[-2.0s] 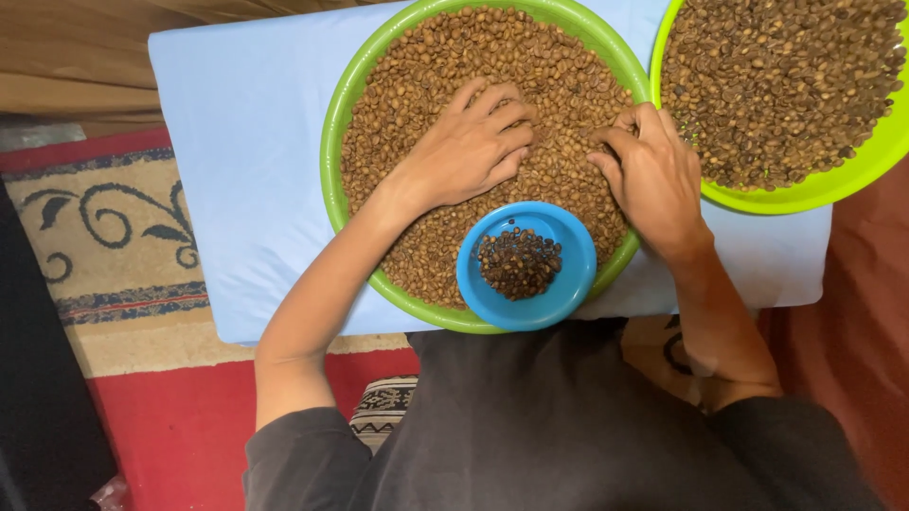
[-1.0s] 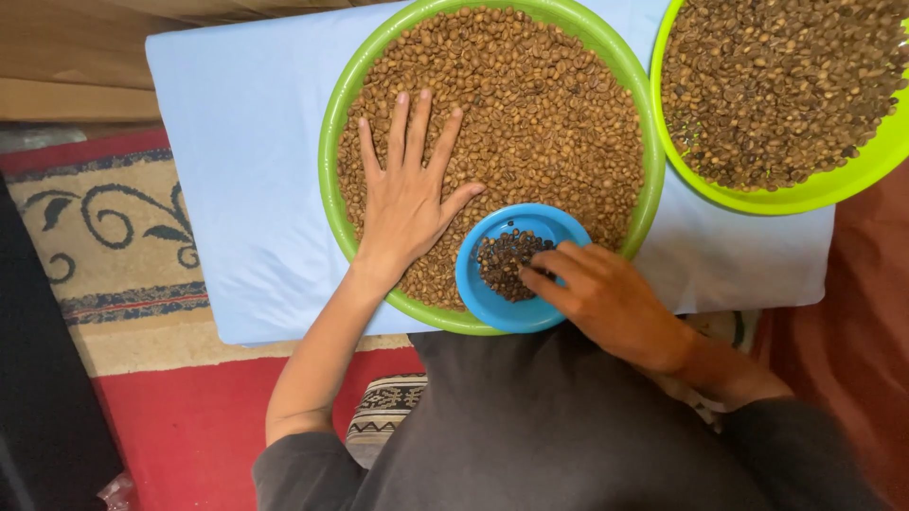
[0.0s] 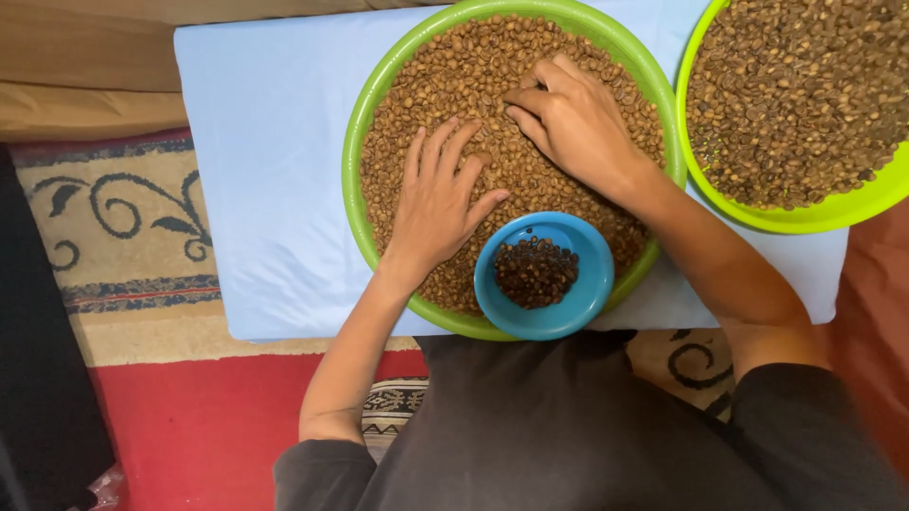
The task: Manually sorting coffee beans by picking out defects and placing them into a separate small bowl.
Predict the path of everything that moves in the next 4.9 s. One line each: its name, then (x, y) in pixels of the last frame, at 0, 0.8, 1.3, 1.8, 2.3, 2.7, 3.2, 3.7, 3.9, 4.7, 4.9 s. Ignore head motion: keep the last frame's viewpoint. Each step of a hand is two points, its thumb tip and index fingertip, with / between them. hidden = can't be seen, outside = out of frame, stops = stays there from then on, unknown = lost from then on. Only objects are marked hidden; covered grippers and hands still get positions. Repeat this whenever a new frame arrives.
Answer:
left hand: (509, 192)/(482, 161) (495, 191)/(484, 136) (484, 175)/(455, 117) (524, 146)/(501, 84) (523, 189)/(517, 147) (460, 161)/(429, 109) (460, 133)/(454, 97) (427, 83)/(422, 74) (424, 84)/(420, 77) (426, 95)/(421, 89) (437, 114)/(432, 107)
right hand: (513, 111)/(511, 98) (544, 174)/(540, 169) (532, 283)/(528, 284) (597, 152)/(594, 131) (561, 116)/(554, 99) (561, 119)/(567, 109) (571, 148)/(561, 129) (559, 245)/(547, 232) (549, 269)/(531, 259) (575, 121)/(576, 106) (566, 106)/(570, 97)

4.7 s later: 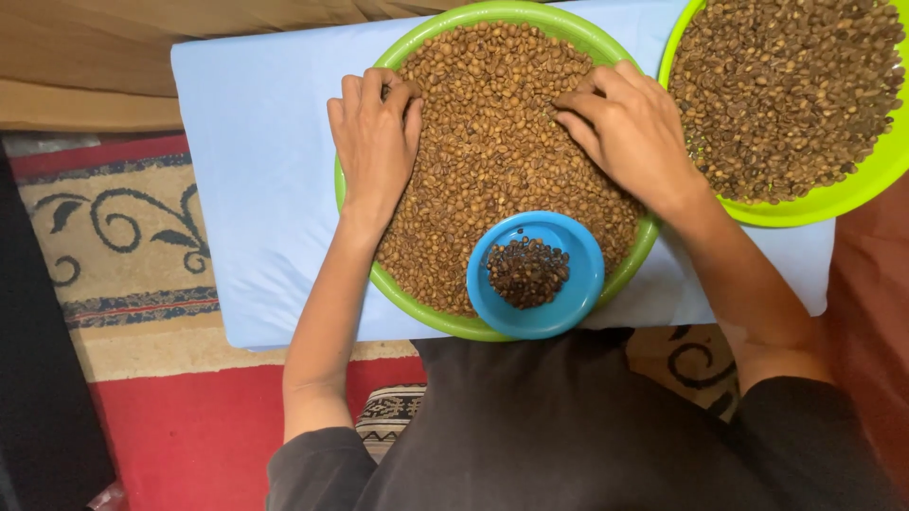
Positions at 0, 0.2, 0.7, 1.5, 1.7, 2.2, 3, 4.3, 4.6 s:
left hand: (417, 96)/(412, 91) (428, 114)/(423, 107) (458, 170)/(446, 137) (463, 150)/(463, 144) (462, 151)/(464, 145) (458, 176)/(456, 160) (457, 186)/(448, 164) (448, 208)/(402, 158) (440, 173)/(370, 131)
right hand: (563, 117)/(564, 102) (555, 103)/(558, 94) (557, 119)/(557, 97) (556, 197)/(555, 187) (550, 230)/(544, 222) (529, 257)/(522, 250) (532, 172)/(529, 164) (513, 135)/(504, 97) (466, 183)/(438, 73)

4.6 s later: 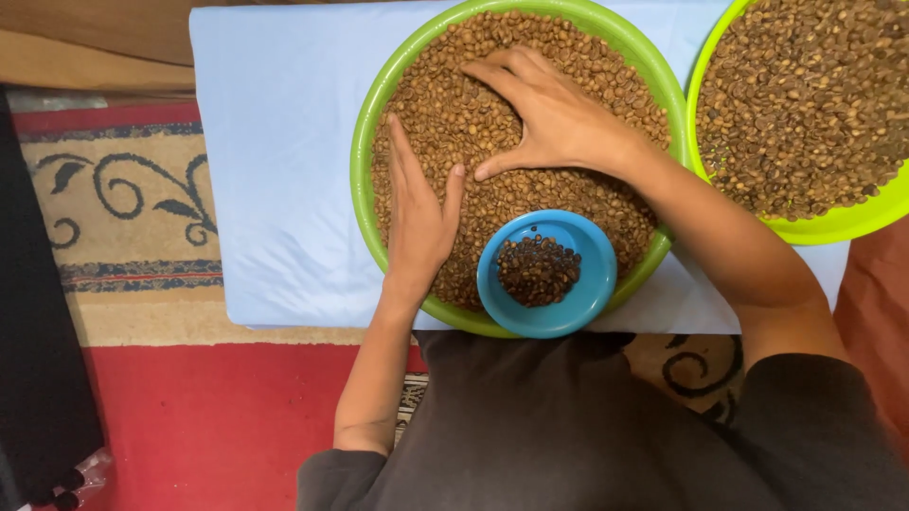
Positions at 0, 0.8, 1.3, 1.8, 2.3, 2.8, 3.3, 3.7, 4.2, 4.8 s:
left hand: (461, 170)/(393, 122) (523, 176)/(524, 134) (483, 149)/(467, 98) (492, 97)/(455, 37) (506, 122)/(482, 93) (481, 200)/(458, 142) (503, 184)/(453, 108) (521, 171)/(497, 76) (478, 190)/(490, 138) (476, 246)/(457, 144)
right hand: (486, 181)/(467, 65) (563, 175)/(552, 141) (584, 151)/(579, 135) (532, 94)/(539, 25) (513, 156)/(505, 84) (583, 184)/(573, 128) (568, 192)/(555, 89) (561, 162)/(506, 97) (584, 176)/(552, 136) (598, 224)/(575, 129)

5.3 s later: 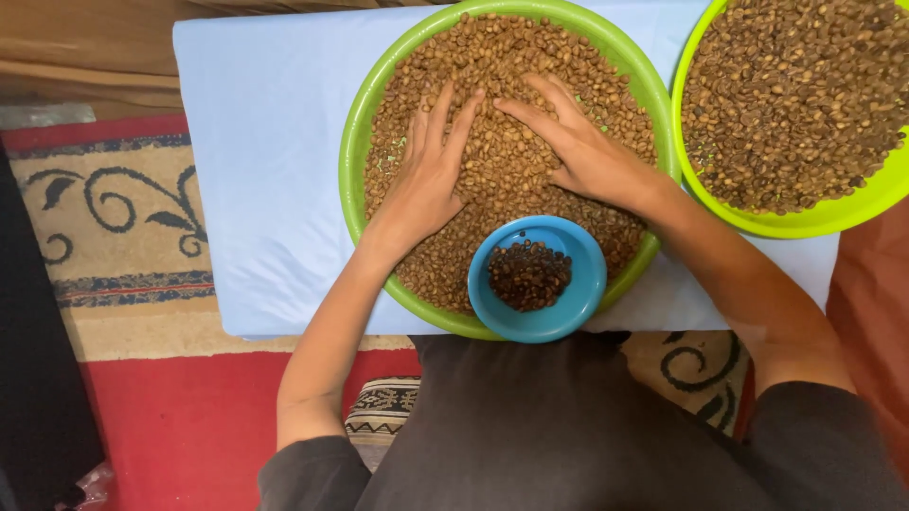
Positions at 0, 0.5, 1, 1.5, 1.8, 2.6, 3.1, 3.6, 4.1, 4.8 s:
left hand: (438, 189)/(478, 95) (447, 200)/(457, 113) (484, 180)/(417, 114) (501, 167)/(484, 93) (482, 187)/(481, 146) (436, 88)/(458, 37) (452, 88)/(464, 44) (441, 167)/(454, 127) (450, 184)/(454, 170) (445, 263)/(407, 171)
right hand: (568, 158)/(501, 102) (595, 168)/(552, 128) (521, 190)/(564, 72) (511, 178)/(482, 119) (546, 186)/(522, 143) (502, 85)/(492, 43) (489, 82)/(479, 58) (543, 148)/(537, 126) (544, 181)/(551, 176) (463, 207)/(439, 156)

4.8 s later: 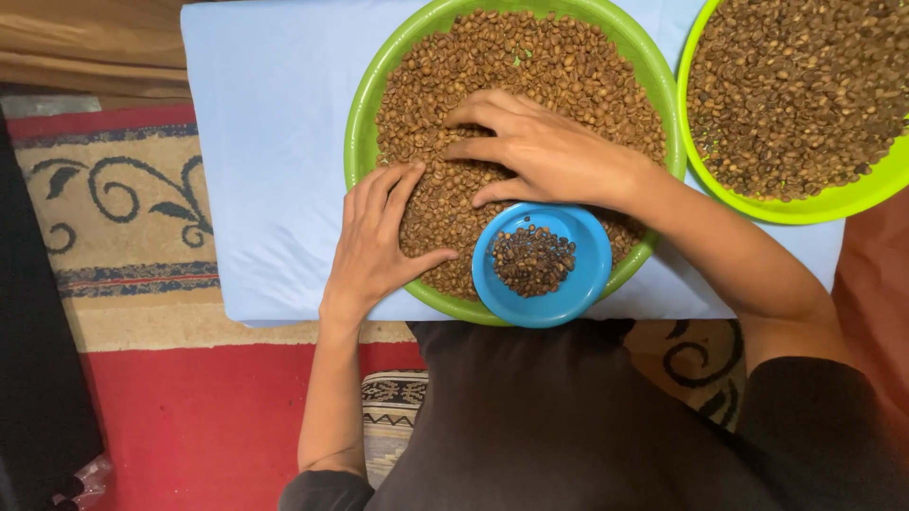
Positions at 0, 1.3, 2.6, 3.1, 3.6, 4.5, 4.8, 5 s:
left hand: (458, 259)/(421, 165) (447, 227)/(431, 171) (503, 188)/(471, 116) (526, 173)/(497, 100) (474, 173)/(463, 143) (496, 180)/(496, 147) (490, 206)/(494, 180) (496, 197)/(499, 183)
right hand: (478, 203)/(454, 150) (530, 153)/(513, 117) (555, 159)/(534, 110) (541, 186)/(518, 170) (610, 133)/(597, 123) (566, 131)/(553, 111) (631, 187)/(626, 167) (601, 192)/(599, 177)

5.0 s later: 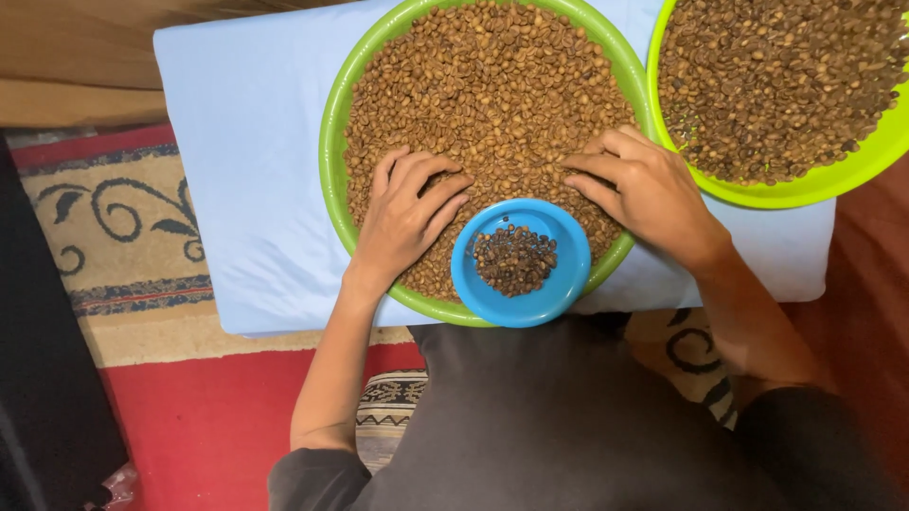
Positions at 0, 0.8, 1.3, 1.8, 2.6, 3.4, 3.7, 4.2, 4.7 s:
left hand: (467, 194)/(469, 180) (480, 194)/(478, 180) (517, 174)/(516, 168) (567, 155)/(572, 139) (582, 182)/(608, 159) (521, 236)/(528, 231) (507, 243)/(513, 247) (505, 247)/(515, 225) (468, 267)/(468, 237)
right hand: (574, 184)/(572, 168) (569, 225)/(565, 219) (531, 249)/(522, 250) (617, 185)/(617, 163) (596, 188)/(594, 161) (554, 223)/(565, 215) (547, 237)/(541, 238) (542, 251)/(538, 246) (579, 241)/(578, 223)

